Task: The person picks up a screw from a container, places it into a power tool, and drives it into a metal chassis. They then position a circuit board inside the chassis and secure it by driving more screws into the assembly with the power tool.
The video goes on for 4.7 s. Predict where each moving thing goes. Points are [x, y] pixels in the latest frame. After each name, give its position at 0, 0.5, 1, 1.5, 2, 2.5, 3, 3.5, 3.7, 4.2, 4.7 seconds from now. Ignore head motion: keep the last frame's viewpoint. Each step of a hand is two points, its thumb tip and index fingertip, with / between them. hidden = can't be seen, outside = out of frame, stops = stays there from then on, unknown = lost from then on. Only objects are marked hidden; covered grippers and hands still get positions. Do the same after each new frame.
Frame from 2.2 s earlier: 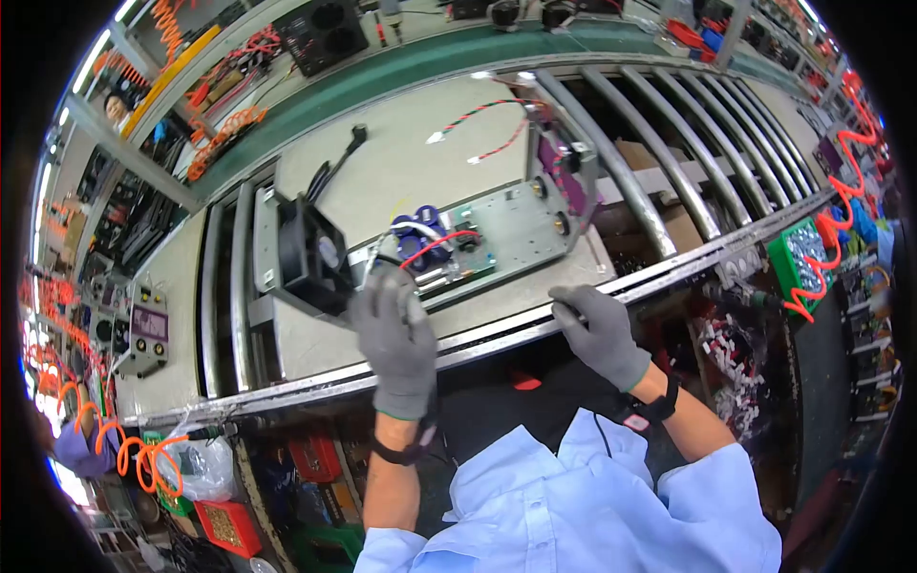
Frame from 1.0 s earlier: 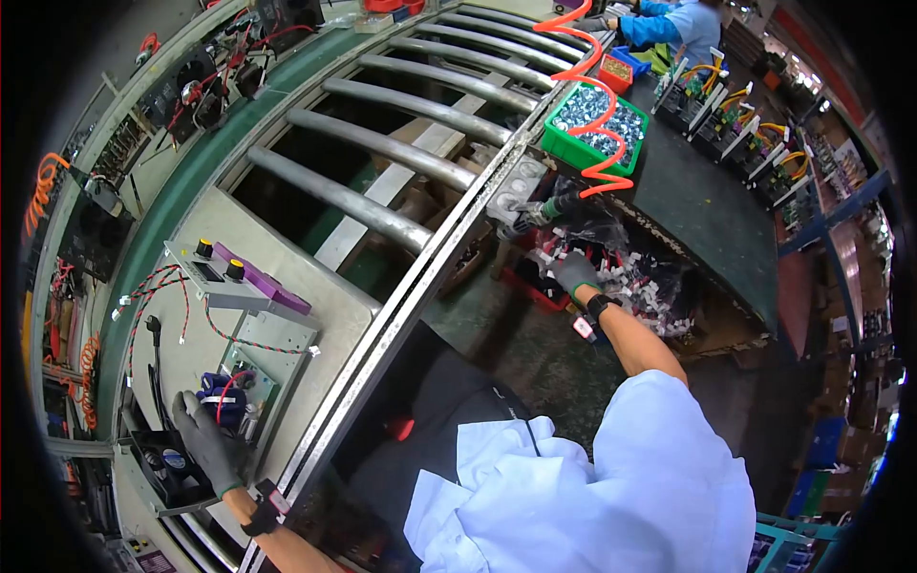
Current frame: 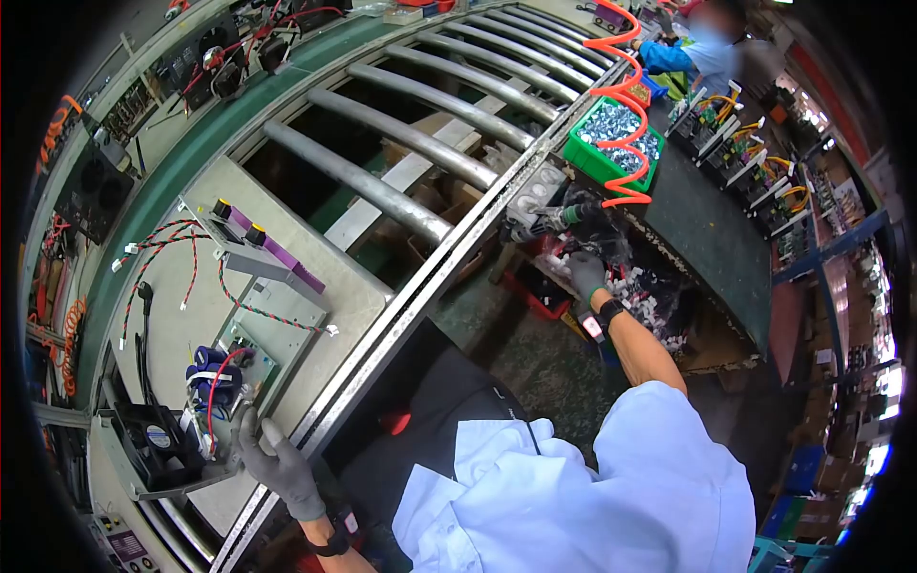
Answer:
metal chassis with fan and purple panel: [229, 365] [229, 365] [233, 363] [236, 368] [234, 368] [242, 374] stops
black and red cable with white connectors: [562, 266] [588, 241] [554, 253] [83, 172] hidden hidden hidden [227, 247] [230, 245] [223, 248] [220, 262]
left hand: [263, 425]/[250, 410] [272, 432]/[259, 416] [273, 429]/[256, 411] [276, 425]/[257, 411] [274, 423]/[258, 410] [276, 419]/[259, 406] [276, 420]/[259, 407] [275, 421]/[261, 408] [274, 421]/[259, 406] [284, 420]/[263, 406] [282, 418]/[260, 404]
right hand: [568, 260]/[574, 254] [612, 243]/[614, 236] [599, 225]/[589, 213] [52, 239]/[45, 229] [220, 327]/[223, 315] [223, 337]/[229, 326] [224, 340]/[233, 330] [215, 347]/[227, 331] [215, 344]/[229, 330] [208, 345]/[223, 339] [209, 347]/[222, 337]

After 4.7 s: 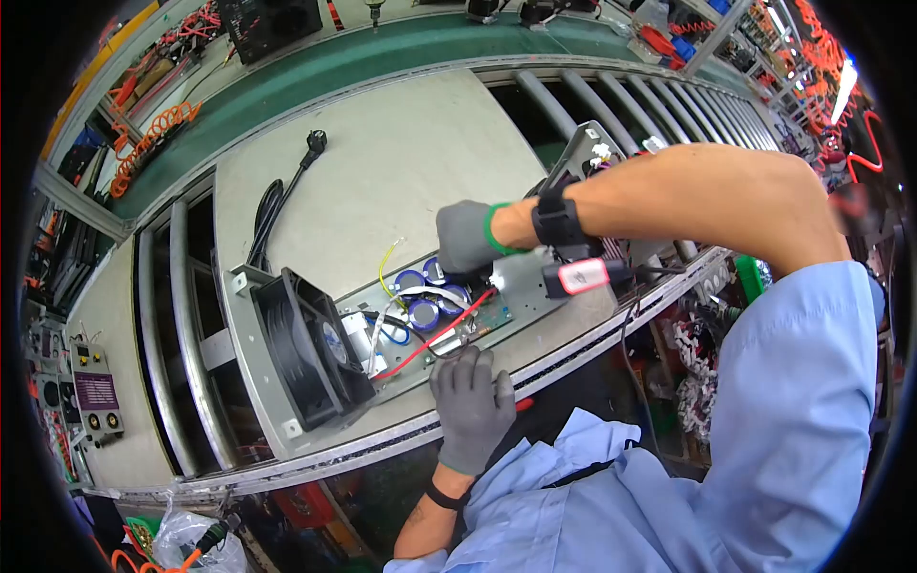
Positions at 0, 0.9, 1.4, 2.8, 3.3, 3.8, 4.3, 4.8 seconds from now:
metal chassis with fan and purple panel: [447, 304] [603, 331] stops
black and red cable with white connectors: [533, 193] [518, 223] stops
green circuit board assembly: hidden hidden [817, 443] [841, 486] [743, 567] outside [755, 488] [703, 496]
left hand: [500, 375]/[489, 352] [367, 463]/[359, 451] [604, 372]/[605, 355] [725, 428]/[734, 405] [686, 556]/[660, 475] [651, 545]/outside [701, 531]/[793, 556] outside
right hand: [451, 264]/[470, 260] [581, 455]/[576, 442] [783, 398]/[786, 396] unknown

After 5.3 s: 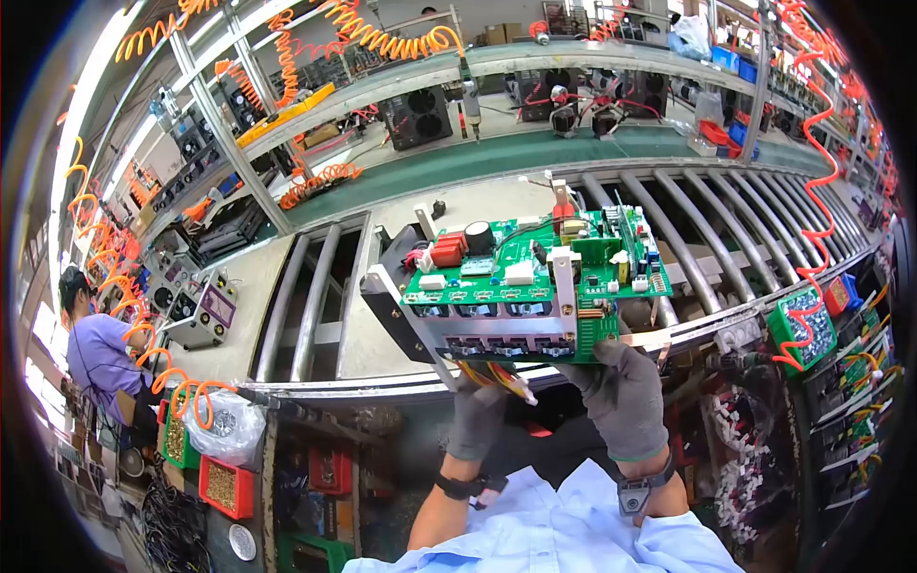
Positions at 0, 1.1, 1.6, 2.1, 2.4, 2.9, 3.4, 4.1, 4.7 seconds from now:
green circuit board assembly: [523, 286] [391, 309] [420, 258] [455, 238] [453, 230] [498, 231] [510, 232] [518, 248] [517, 256]
left hand: [501, 386]/[497, 361] [437, 369]/[397, 329] [390, 318]/[397, 290] [403, 279]/[427, 264] [407, 264]/[423, 250] [470, 250]/[457, 249] [491, 247]/[481, 254] [502, 253]/[492, 263] [502, 266]/[481, 280]
right hand: [603, 346]/[586, 319] [582, 367]/[563, 297] [541, 219]/[545, 207] [591, 170]/[572, 179] [597, 171]/[579, 180] [606, 168]/[587, 176] [614, 170]/[594, 176] [610, 171]/[598, 175] [472, 268]/[460, 210]

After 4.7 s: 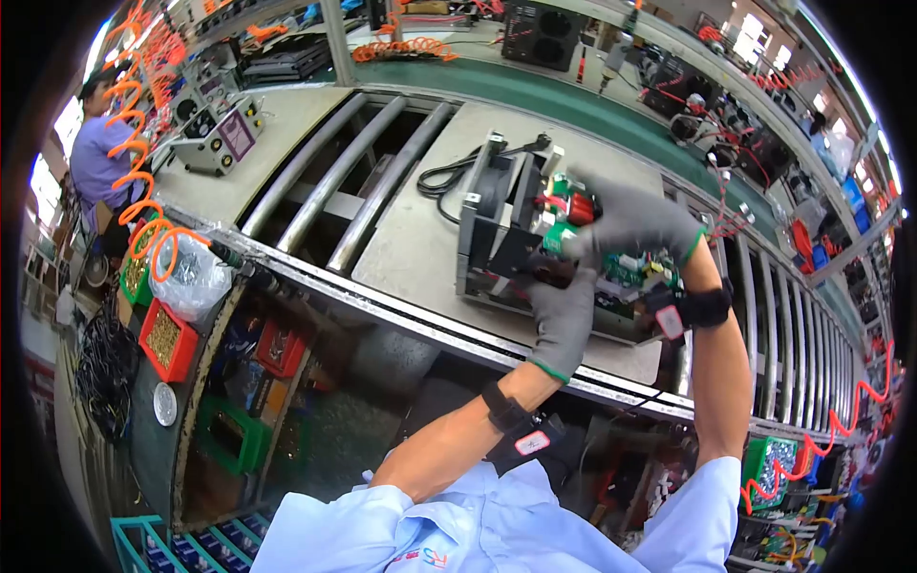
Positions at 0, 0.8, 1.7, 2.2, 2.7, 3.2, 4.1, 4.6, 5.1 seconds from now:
green circuit board assembly: [595, 244] [578, 251] [477, 197] stops
left hand: [585, 255]/[548, 250] [566, 275]/[551, 278] [551, 336]/[542, 323] [578, 380]/[581, 366] [569, 362]/[570, 342] [535, 348]/[537, 331] [280, 306]/[303, 304] [247, 269]/[251, 267] [268, 266]/[267, 271]
right hand: [563, 246]/[577, 165] [554, 265]/[566, 184] [553, 379]/[567, 387] [521, 420]/[523, 422] [725, 516]/[725, 517] [781, 473]/[785, 467] [790, 446]/[803, 434] [543, 337]/[550, 332] [547, 340]/[548, 329]

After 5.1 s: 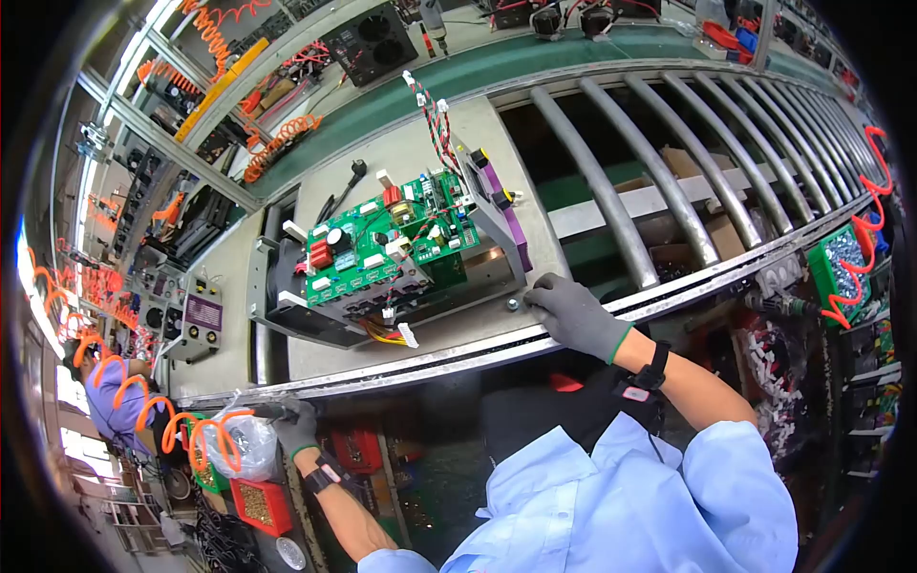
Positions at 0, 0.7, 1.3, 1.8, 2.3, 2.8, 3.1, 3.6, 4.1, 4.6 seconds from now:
pneumatic angle wrench: [279, 413] [430, 433] [452, 398] [436, 389] [426, 375] [428, 368] [428, 364] [426, 369] [433, 367] [441, 384]
silver screw: [527, 298] [522, 314] [517, 328] [516, 311] hidden hidden hidden hidden hidden hidden
left hand: [290, 399]/[292, 403] [429, 459]/[414, 414] [471, 415]/[480, 397] [476, 413]/[481, 387] [478, 375]/[479, 367] [481, 356]/[481, 346] [479, 352]/[484, 347] [478, 346]/[481, 350] [477, 349]/[483, 347] [477, 389]/[479, 378]
right hand: [534, 312]/[529, 301] [540, 308]/[538, 300] [519, 325]/[518, 325] [516, 309]/[514, 317] [496, 264]/[534, 204] [490, 253]/[510, 225] [501, 249]/[516, 222] [493, 254]/[509, 224] [516, 295]/[523, 273] [506, 309]/[506, 299]

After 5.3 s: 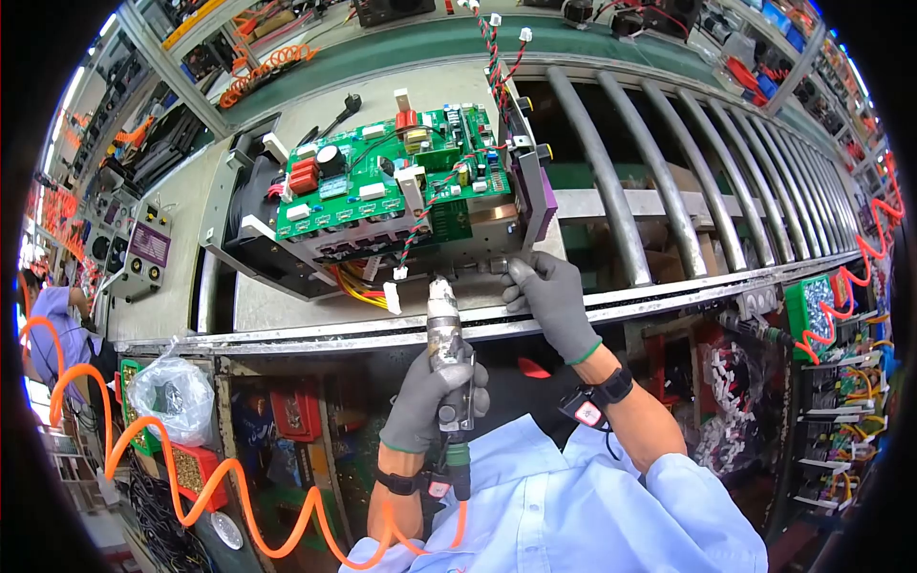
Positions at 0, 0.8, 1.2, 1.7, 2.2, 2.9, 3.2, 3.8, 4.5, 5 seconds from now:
pneumatic angle wrench: [449, 358] [483, 319] [419, 354] [400, 383] [412, 384] [445, 355] [455, 336] [501, 305] [467, 294] [472, 292]
left hand: [466, 369]/[468, 353] [492, 290]/[500, 294] [433, 347]/[439, 341] [408, 385]/[418, 370] [422, 387]/[432, 372] [460, 360]/[469, 347] [465, 335]/[477, 324] [494, 268]/[506, 267] [470, 250]/[484, 258] [476, 247]/[485, 258]
right hand: [514, 261]/[506, 268] [529, 256]/[546, 232] [487, 285]/[488, 277] [471, 254]/[476, 251] [481, 269]/[475, 255] [507, 258]/[500, 260] [518, 252]/[523, 267] [506, 257]/[528, 224] [508, 255]/[520, 228] [512, 253]/[521, 222]

